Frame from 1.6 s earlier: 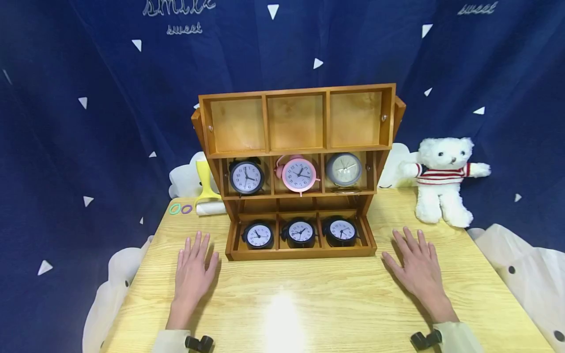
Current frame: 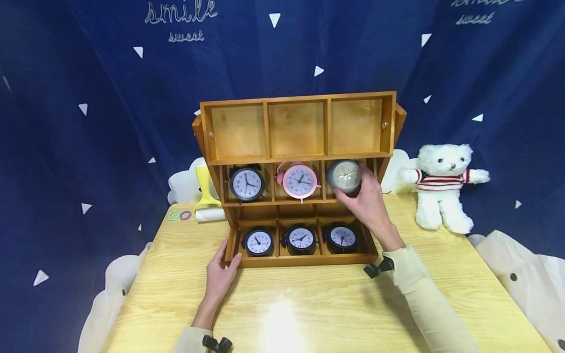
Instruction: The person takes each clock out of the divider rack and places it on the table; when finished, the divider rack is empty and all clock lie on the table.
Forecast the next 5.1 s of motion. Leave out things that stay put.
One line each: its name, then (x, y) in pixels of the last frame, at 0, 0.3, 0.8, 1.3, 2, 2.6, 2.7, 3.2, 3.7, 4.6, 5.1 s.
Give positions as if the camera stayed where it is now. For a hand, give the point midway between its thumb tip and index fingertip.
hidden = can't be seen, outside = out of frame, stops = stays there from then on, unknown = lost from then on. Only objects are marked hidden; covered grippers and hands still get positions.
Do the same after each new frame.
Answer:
gray-blue round alarm clock: (344, 176) (344, 176) (343, 176) (345, 177) (355, 182) (375, 189) (379, 190) (401, 196) (405, 201) (392, 204) (392, 204)
right hand: (348, 177) (348, 177) (346, 177) (347, 176) (361, 182) (380, 190) (384, 191) (405, 195) (406, 201) (394, 201) (393, 202)

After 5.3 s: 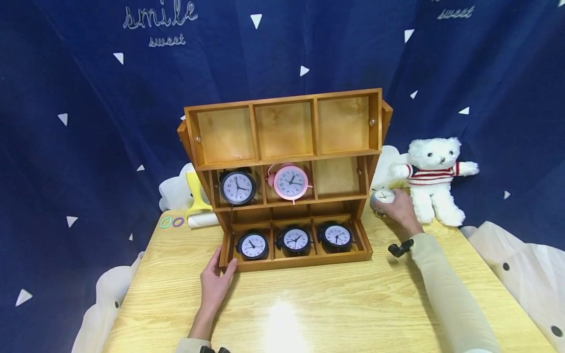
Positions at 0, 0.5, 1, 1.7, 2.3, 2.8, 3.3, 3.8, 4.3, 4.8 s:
right hand: (385, 199) (382, 197) (385, 196) (392, 195) (386, 197) (365, 197) (337, 193) (308, 187) (294, 186) (293, 185)

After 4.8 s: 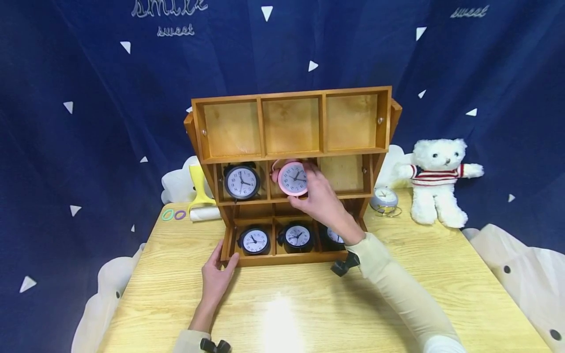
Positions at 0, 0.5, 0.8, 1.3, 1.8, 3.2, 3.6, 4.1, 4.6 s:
pink twin-bell alarm clock: (293, 177) (292, 177) (292, 178) (294, 179) (301, 182) (364, 211) (387, 217) (404, 221) (402, 228)
right hand: (297, 181) (295, 180) (294, 180) (297, 182) (302, 184) (368, 213) (392, 219) (407, 224) (405, 229)

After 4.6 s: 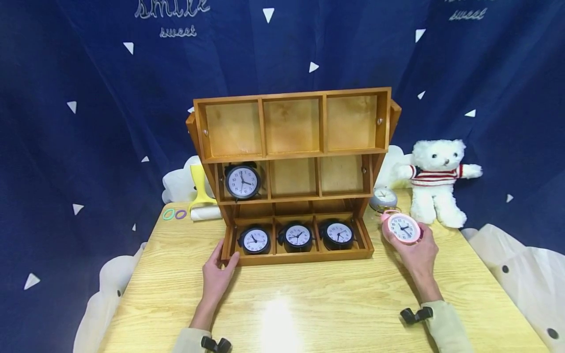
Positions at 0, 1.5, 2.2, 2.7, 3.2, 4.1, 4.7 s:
pink twin-bell alarm clock: (402, 227) (424, 240) stops
right hand: (405, 229) (425, 239) (431, 237) (427, 228) (390, 222) (354, 230) (343, 232)

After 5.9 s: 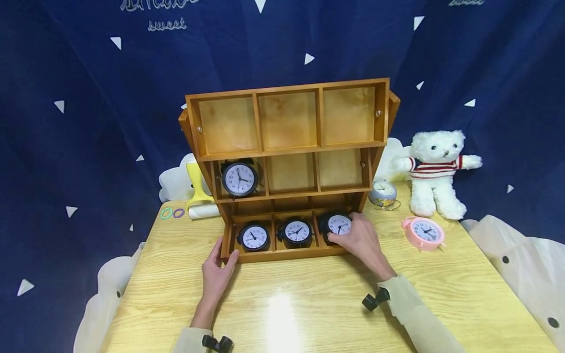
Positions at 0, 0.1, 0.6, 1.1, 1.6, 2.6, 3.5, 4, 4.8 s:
black twin-bell alarm clock: (338, 226) (340, 224) (360, 225) (389, 228) (396, 232) stops
right hand: (342, 228) (344, 228) (364, 226) (392, 228) (398, 234) (396, 231) (401, 221) (389, 217) (359, 222)

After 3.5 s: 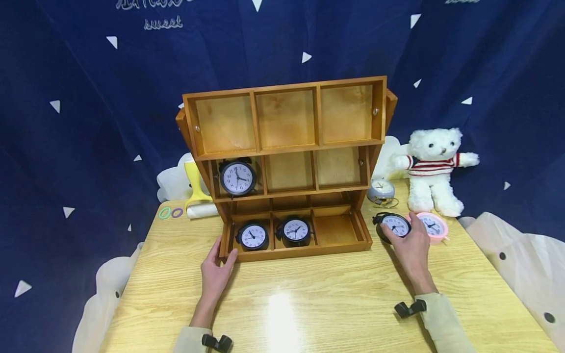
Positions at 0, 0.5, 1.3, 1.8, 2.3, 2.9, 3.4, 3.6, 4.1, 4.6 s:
right hand: (399, 219) (387, 215) (357, 220) (335, 224) (317, 226) (301, 229) (298, 228) (297, 229) (298, 232) (299, 227)

